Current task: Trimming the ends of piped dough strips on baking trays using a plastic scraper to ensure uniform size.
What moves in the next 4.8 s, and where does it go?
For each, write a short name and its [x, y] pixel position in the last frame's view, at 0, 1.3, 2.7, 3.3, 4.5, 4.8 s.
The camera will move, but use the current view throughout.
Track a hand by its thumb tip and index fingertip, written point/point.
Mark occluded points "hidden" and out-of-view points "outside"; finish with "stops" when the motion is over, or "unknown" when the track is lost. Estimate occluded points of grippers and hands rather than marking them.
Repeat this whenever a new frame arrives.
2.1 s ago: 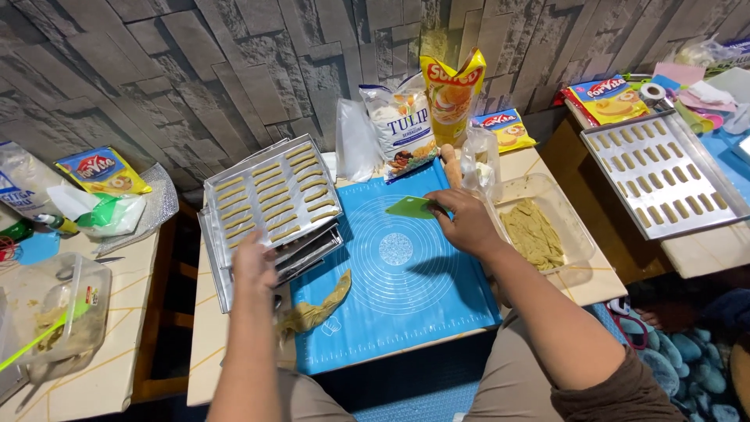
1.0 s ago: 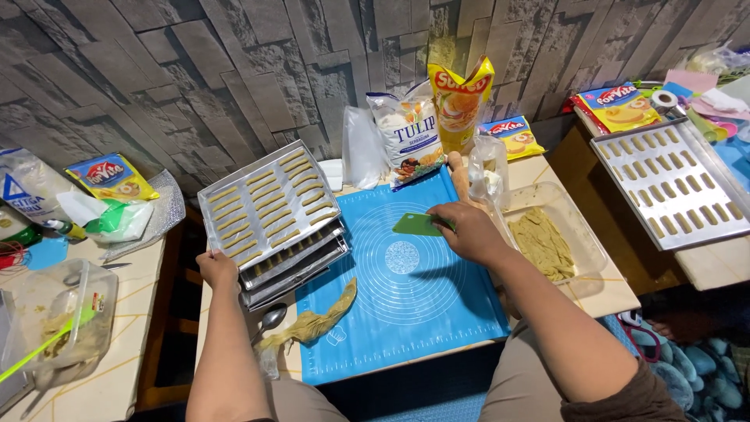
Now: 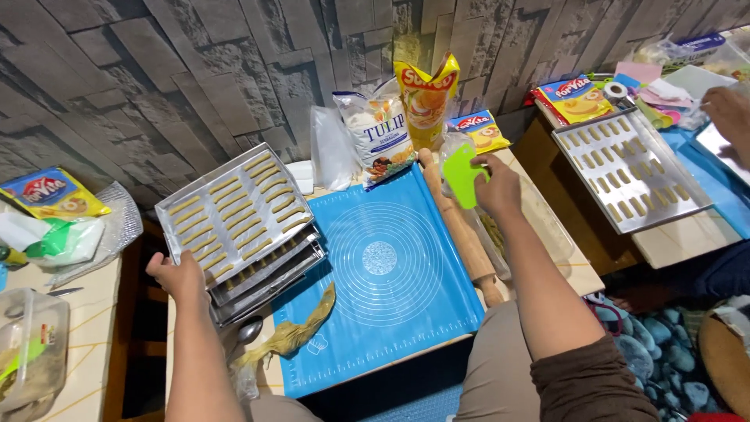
green plastic scraper: [462, 175] [515, 212] [530, 215] stops
left hand: [188, 254]/[162, 258] [279, 265]/[277, 258] [193, 258]/[168, 262] [151, 256]/[134, 256] [184, 254]/[200, 268] [177, 260]/[195, 262]
right hand: [481, 178]/[471, 163] [530, 205]/[521, 198] [313, 231]/[316, 232] [315, 230]/[312, 231] [307, 220]/[304, 226] [307, 216]/[306, 224]

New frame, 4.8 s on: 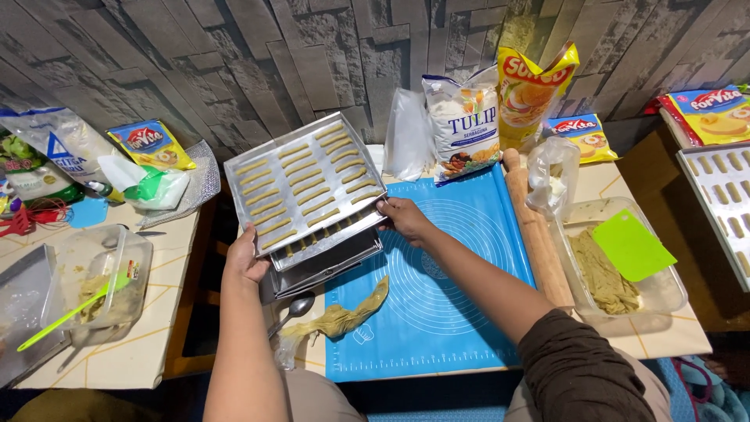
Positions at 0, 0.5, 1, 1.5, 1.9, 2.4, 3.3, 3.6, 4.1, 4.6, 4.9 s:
stacked baking trays with dough strips: [305, 184] [283, 157] [262, 152] [261, 154] [277, 173] [299, 198] [300, 198] [300, 200] [305, 206] stops
empty foil-lined baking tray: [328, 258] [328, 258] [322, 236] [328, 231] [431, 201] [486, 254] [452, 270] stops
left hand: [249, 222]/[263, 227] [224, 212]/[244, 202] [212, 213]/[231, 202] [211, 213]/[230, 202] [223, 221]/[242, 213] [245, 233]/[262, 230] [250, 231]/[252, 238] [240, 231]/[244, 236] [382, 272]/[374, 250] [406, 301]/[401, 276] [408, 299]/[406, 275]
right hand: [375, 202]/[372, 209] [382, 184]/[370, 194] [371, 232]/[377, 229] [382, 205]/[386, 207] [503, 206]/[501, 205] [565, 261]/[563, 261] [515, 307]/[521, 290] [520, 296]/[523, 279] [563, 233]/[562, 221] [581, 198]/[569, 194] [554, 209]/[543, 198]

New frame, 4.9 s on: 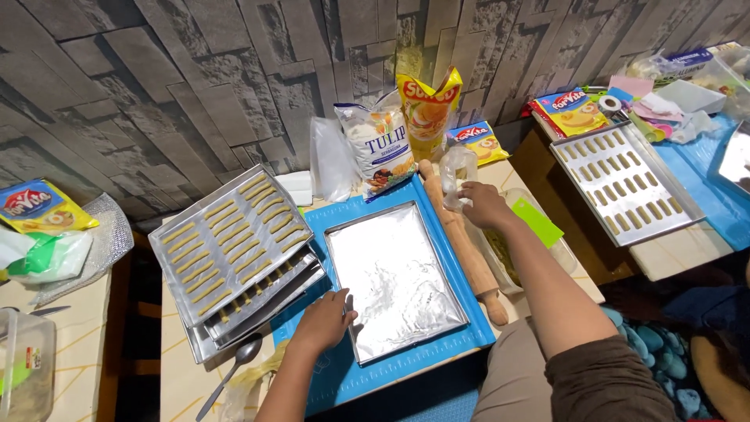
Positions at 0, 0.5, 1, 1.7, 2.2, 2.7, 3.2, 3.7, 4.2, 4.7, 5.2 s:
greasy white tissue: [462, 193] [465, 181] [399, 224] [361, 263] [361, 262] [367, 266] [392, 229] [389, 254] [401, 255] [397, 233] [406, 220]
left hand: [354, 313]/[348, 291] [349, 304]/[343, 284] [354, 281]/[353, 263] [353, 259]/[350, 251] [345, 257]/[342, 257] [356, 267]/[351, 262] [342, 283]/[342, 270] [353, 309]/[336, 293] [342, 315]/[334, 287] [338, 316]/[334, 286] [340, 321]/[333, 285]
right hand: [464, 205]/[455, 197] [476, 187]/[469, 181] [415, 231]/[402, 226] [375, 267]/[366, 261] [374, 272]/[372, 252] [371, 280]/[363, 252] [410, 240]/[395, 225] [398, 283]/[394, 257] [377, 284]/[390, 258] [374, 253]/[391, 232] [377, 240]/[391, 219]

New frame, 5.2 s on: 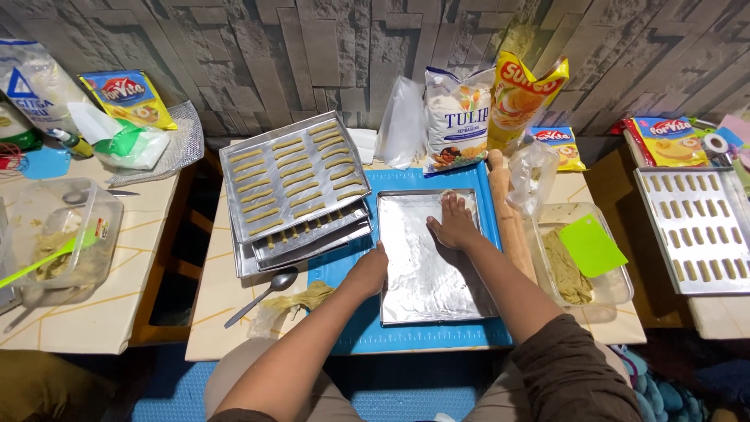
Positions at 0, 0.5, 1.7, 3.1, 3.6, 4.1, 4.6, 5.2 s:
greasy white tissue: [461, 204] [432, 251] [398, 204] [407, 274] [401, 231] [426, 202] [462, 201] [463, 234]
right hand: [427, 215]/[444, 199] [406, 280]/[417, 252] [383, 225]/[389, 205] [396, 306]/[387, 281] [393, 253]/[389, 230] [419, 223]/[422, 200] [445, 219]/[458, 202] [449, 258]/[460, 234]

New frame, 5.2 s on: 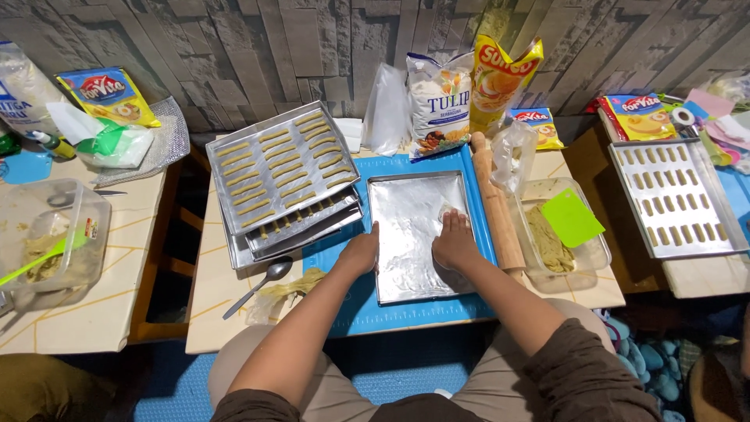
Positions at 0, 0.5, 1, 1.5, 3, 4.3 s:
greasy white tissue: [450, 215] [455, 242] [449, 247] [448, 236] [377, 252] [449, 253]
left hand: [372, 264]/[373, 228] [375, 265]/[372, 230] [374, 260]/[374, 227] [377, 256]/[370, 234] [366, 255]/[369, 246] [369, 258]/[369, 231]
right hand: [438, 239]/[448, 216] [441, 267]/[446, 241] [452, 244]/[445, 237] [453, 240]/[451, 231] [388, 263]/[375, 258] [447, 265]/[450, 257]

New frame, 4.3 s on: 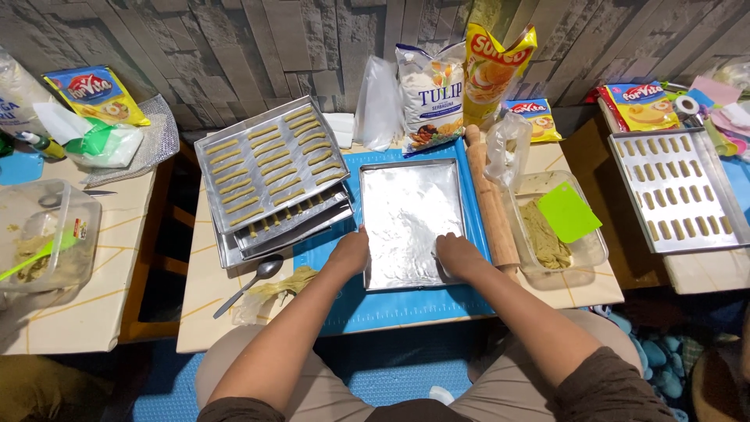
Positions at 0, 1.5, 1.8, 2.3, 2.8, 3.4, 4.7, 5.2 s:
greasy white tissue: [442, 251] [371, 274] [370, 275] [374, 283] [381, 278] [405, 267] [460, 256] [424, 216]
left hand: [359, 257]/[359, 230] [357, 268]/[358, 236] [357, 260]/[356, 226] [359, 264]/[357, 227] [362, 259]/[358, 230] [365, 260]/[360, 229] [363, 255]/[360, 226] [392, 224]/[400, 214]
right hand: [440, 262]/[443, 255] [374, 276]/[372, 276] [371, 281]/[369, 279] [372, 287]/[368, 285] [382, 283]/[382, 284] [408, 271]/[406, 275] [462, 255]/[465, 255] [427, 219]/[426, 209]

